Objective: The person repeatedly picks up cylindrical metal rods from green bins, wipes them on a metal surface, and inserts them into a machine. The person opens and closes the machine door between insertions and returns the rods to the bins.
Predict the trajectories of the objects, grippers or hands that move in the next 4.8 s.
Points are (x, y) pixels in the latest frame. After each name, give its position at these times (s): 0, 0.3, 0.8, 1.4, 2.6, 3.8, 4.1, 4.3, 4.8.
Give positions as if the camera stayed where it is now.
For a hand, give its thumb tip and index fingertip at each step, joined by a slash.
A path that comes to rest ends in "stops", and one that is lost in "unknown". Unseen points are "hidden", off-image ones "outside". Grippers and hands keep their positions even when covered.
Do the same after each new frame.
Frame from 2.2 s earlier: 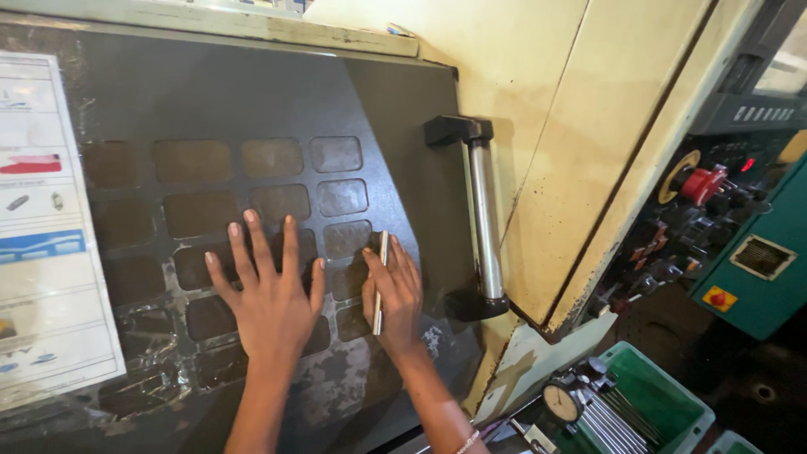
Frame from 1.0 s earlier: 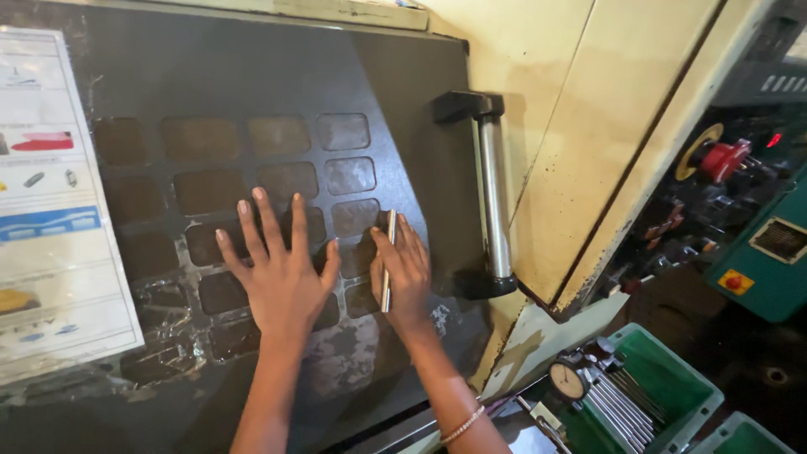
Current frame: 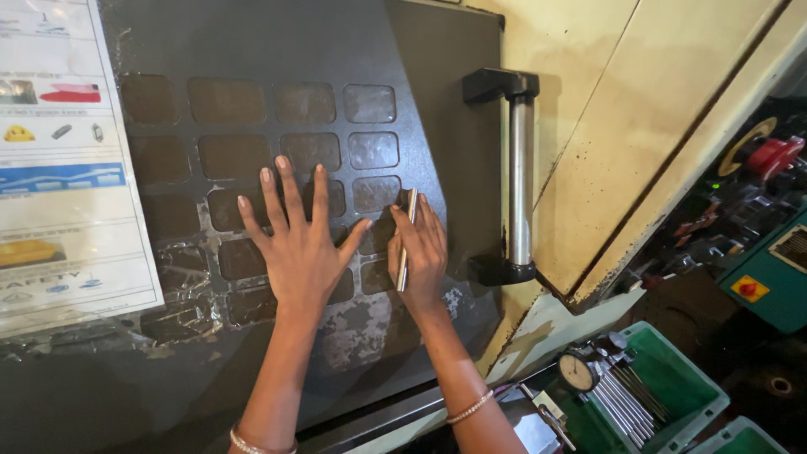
grey sliding machine door with handle: (315, 202) (315, 202) (315, 202) (315, 202) (310, 197) outside outside outside outside
steel rod: (407, 240) (408, 240) (408, 240) (410, 239) (558, 401) (434, 384) (401, 377) (371, 370) (269, 311)
left hand: (368, 219)/(318, 167) (344, 208)/(319, 168) (342, 207)/(320, 168) (357, 212)/(321, 168) (533, 207)/(517, 206) (284, 249)/(273, 248) (194, 264)/(184, 262) (107, 258)/(110, 268) outside
right hand: (399, 233)/(397, 206) (400, 233)/(398, 208) (401, 230)/(398, 207) (401, 229)/(399, 207) (549, 374)/(537, 355) (441, 358)/(418, 364) (406, 348)/(383, 360) (370, 341)/(351, 355) (257, 273)/(250, 291)

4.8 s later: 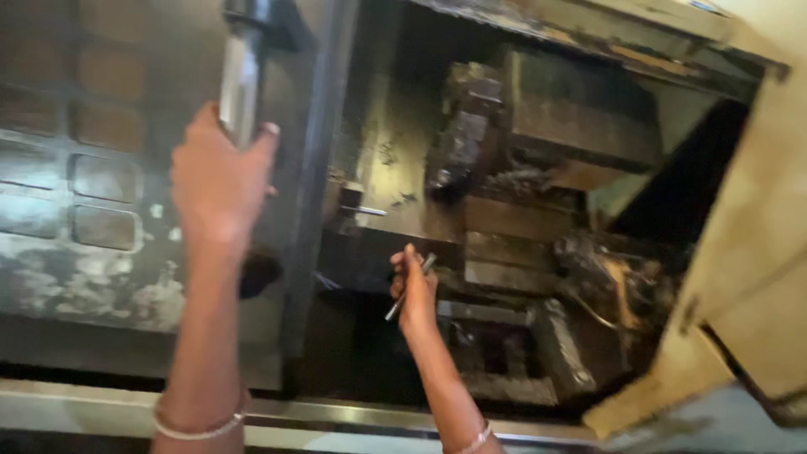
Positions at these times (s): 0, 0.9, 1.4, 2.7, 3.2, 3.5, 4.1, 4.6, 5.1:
grey sliding machine door with handle: (28, 110) (10, 108) (8, 106) (18, 106) (12, 104) (6, 103) (11, 104) (17, 107) (269, 160)
steel rod: (410, 288) (392, 230) (369, 236) (396, 223) (395, 226) (359, 212) (361, 210) (361, 210) hidden
steel rod: (364, 209) (364, 209) (353, 206) (352, 201) (357, 204) (358, 226) (358, 269) (479, 344) outside
left hand: (268, 125)/(236, 115) (284, 137)/(255, 131) (287, 137)/(258, 132) (279, 136)/(245, 132) (277, 137)/(239, 131) (274, 138)/(244, 130) (272, 141)/(239, 129) (266, 210)/(265, 199) (361, 229)/(347, 221)
right hand: (411, 251)/(399, 264) (441, 202)/(411, 207) (389, 194)/(379, 207) (386, 221)/(390, 220) (385, 220)/(392, 218) (380, 202)/(375, 208) (381, 240)/(377, 245) (459, 287)/(454, 282) (736, 421)/(727, 421)

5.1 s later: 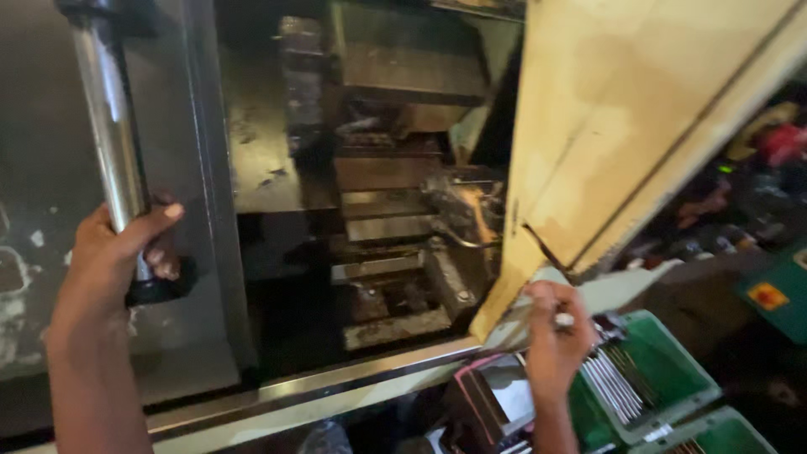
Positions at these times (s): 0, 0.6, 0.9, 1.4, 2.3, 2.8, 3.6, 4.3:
grey sliding machine door with handle: (25, 158) (129, 154) (201, 155) (256, 146) (277, 147) (276, 147) (265, 146) (262, 147)
steel rod: (562, 320) (649, 285) (660, 285) (567, 382) (543, 404) (549, 419) (536, 394) (537, 388)
left hand: (180, 212)/(166, 208) (399, 197)/(389, 194) (462, 193)/(444, 177) (507, 184)/(492, 179) (522, 186)/(499, 176) (523, 188)/(503, 180) (514, 189)/(497, 185) (513, 190)/(495, 189)
right hand: (544, 292)/(540, 294) (643, 278)/(642, 261) (646, 271)/(646, 260) (558, 393)/(550, 378) (523, 403)/(524, 390) (510, 425)/(512, 411) (512, 406)/(517, 403) (514, 396)/(522, 393)

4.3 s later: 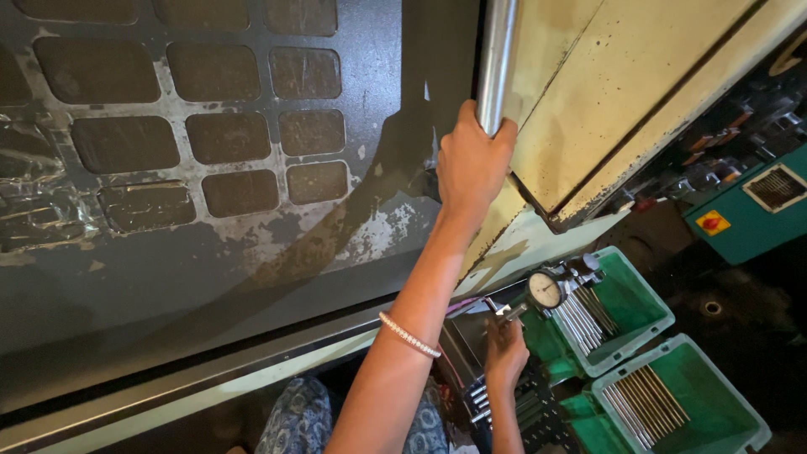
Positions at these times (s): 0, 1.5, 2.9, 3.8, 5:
steel rod: (512, 314) (518, 315) (455, 357) (445, 378) (444, 402)
flat metal snap gauge: hidden (505, 315) (427, 369) (416, 404) (425, 390)
flat metal snap gauge: hidden hidden (401, 410) (412, 427) (416, 432)
left hand: (506, 122)/(486, 121) (505, 115)/(478, 106) (407, 357)/(424, 364) (421, 362)/(428, 380) (427, 380)/(437, 378)
right hand: (491, 323)/(498, 319) (516, 318)/(524, 315) (472, 371)/(462, 366) (459, 402)/(465, 383) (438, 416)/(447, 377)

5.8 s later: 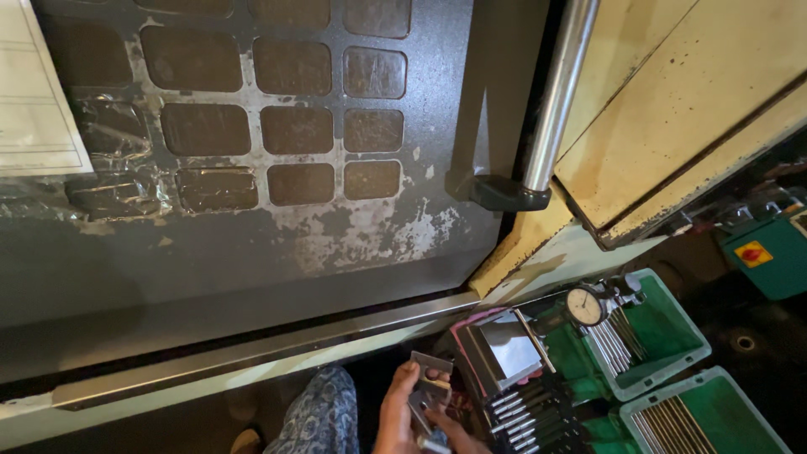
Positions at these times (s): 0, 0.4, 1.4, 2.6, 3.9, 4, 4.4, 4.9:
steel rod: (434, 445) (525, 401) (460, 390) (481, 370) (549, 327) (540, 329) (538, 339) (525, 347)
flat metal snap gauge: (430, 396) (479, 397) (465, 398) (449, 400) (425, 374) (426, 374) (427, 387) (437, 403)
flat metal snap gauge: (431, 371) (417, 391) hidden hidden hidden hidden hidden hidden
left hand: (414, 365)/(423, 363) (400, 355)/(416, 375) (439, 402)/(448, 389) (443, 370)/(455, 385) (411, 369)/(417, 363) (410, 368)/(418, 362) (422, 367)/(429, 362) (434, 377)/(441, 373)
right hand: (430, 424)/(432, 405) (501, 400)/(496, 399) (479, 404)/(474, 407) (471, 379)/(464, 382) (539, 334)/(552, 329) (532, 335)/(540, 331) (533, 340)/(553, 341) (509, 354)/(511, 348)

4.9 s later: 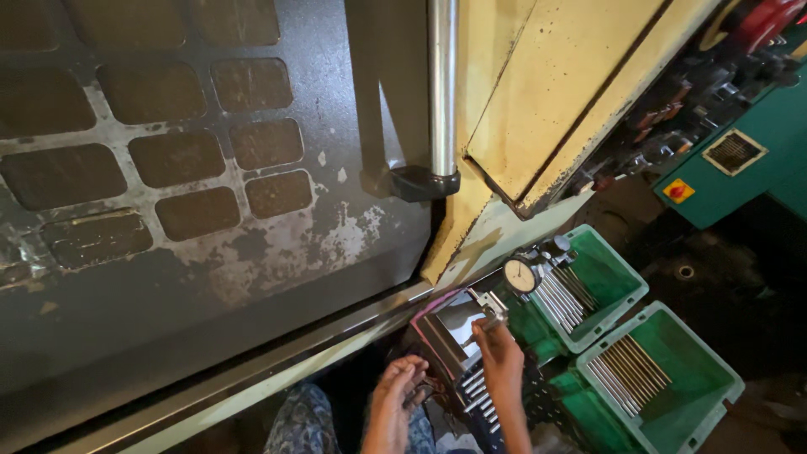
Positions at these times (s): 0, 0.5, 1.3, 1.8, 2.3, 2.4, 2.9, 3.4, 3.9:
steel rod: (490, 320) (485, 325) (484, 312) (483, 304) (515, 313) (524, 325) (538, 299) hidden hidden
flat metal snap gauge: (416, 393) (409, 383) (411, 378) (400, 367) hidden hidden hidden hidden hidden
left hand: (409, 369)/(416, 364) (403, 364)/(411, 359) (408, 356)/(416, 354) (417, 361)/(420, 357) (421, 369)/(423, 366) (424, 370)/(425, 366) (464, 406)/(463, 394) (467, 403)/(461, 393) (513, 404)/(509, 383)
right hand: (477, 331)/(478, 325) (468, 338)/(471, 333) (469, 324)/(475, 318) (469, 317)/(476, 312) (494, 319)/(493, 315) (516, 319)/(510, 317) (532, 292)/(536, 302) (537, 333)/(542, 328) (521, 385)/(504, 382)

